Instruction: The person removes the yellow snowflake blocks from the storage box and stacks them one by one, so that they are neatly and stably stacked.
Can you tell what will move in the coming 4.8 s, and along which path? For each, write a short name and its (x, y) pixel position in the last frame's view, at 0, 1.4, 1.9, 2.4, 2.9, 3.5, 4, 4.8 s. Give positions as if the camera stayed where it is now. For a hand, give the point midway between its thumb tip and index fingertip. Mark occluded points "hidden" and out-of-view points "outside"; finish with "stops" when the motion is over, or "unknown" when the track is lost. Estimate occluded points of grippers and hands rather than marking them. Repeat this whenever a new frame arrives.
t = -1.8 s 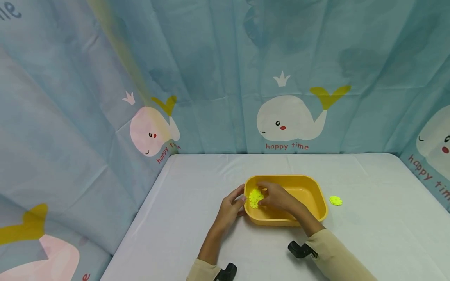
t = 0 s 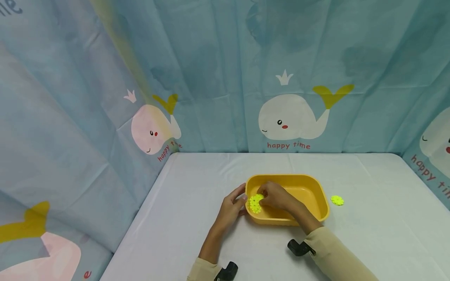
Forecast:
yellow snowflake block: (259, 198) (301, 187) (316, 185) (330, 186) (339, 190) (339, 197) stops
right hand: (255, 201) (298, 190) (313, 188) (326, 188) (336, 193) (338, 199) stops

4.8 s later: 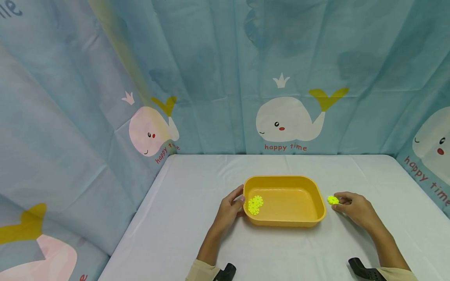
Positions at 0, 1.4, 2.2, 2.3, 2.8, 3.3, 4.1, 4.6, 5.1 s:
right hand: (334, 203) (305, 184) (273, 193) (270, 194) (259, 199) (256, 201) (255, 204) (255, 205) (258, 206)

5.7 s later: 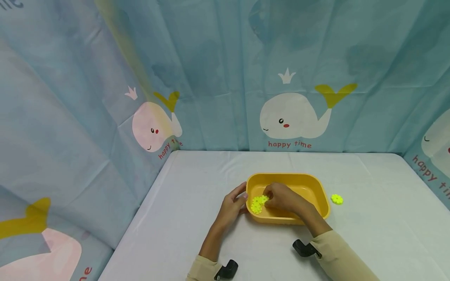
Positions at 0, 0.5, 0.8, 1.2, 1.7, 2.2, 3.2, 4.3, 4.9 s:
yellow snowflake block: (264, 200) (269, 194) (276, 190) (291, 187) (309, 186) (327, 186) (340, 194) (338, 197) (337, 198)
right hand: (261, 202) (265, 197) (273, 193) (289, 190) (307, 189) (326, 188) (340, 198) (337, 201) (337, 201)

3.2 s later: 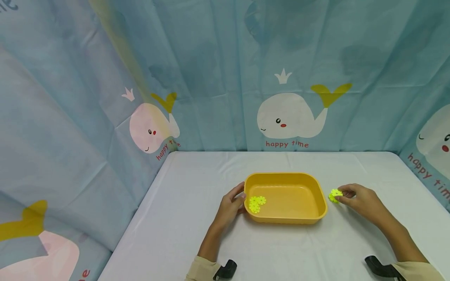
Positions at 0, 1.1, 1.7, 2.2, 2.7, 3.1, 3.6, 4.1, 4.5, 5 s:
right hand: (337, 196) (334, 199) (334, 200) (333, 192) (321, 184) (306, 184) (288, 188) (273, 194) (262, 197) (254, 202)

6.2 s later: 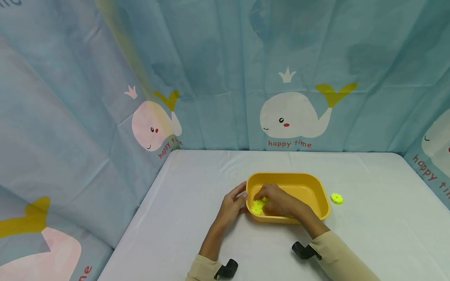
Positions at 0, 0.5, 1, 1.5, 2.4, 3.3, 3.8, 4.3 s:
yellow snowflake block: (258, 204) (259, 206) (262, 204) (264, 202) (280, 197) (318, 185) (334, 187) (340, 193)
right hand: (255, 207) (257, 208) (258, 208) (260, 205) (279, 195) (318, 183) (336, 185) (344, 192)

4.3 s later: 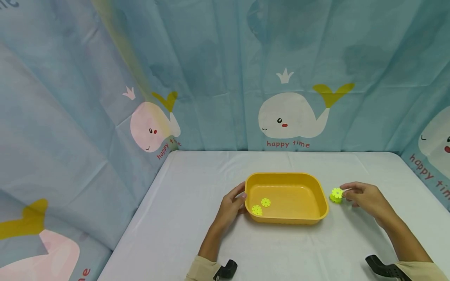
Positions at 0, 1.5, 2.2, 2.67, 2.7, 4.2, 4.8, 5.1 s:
right hand: (342, 192) (341, 196) (336, 186) (319, 183) (317, 184) (255, 206) (251, 212) (250, 212)

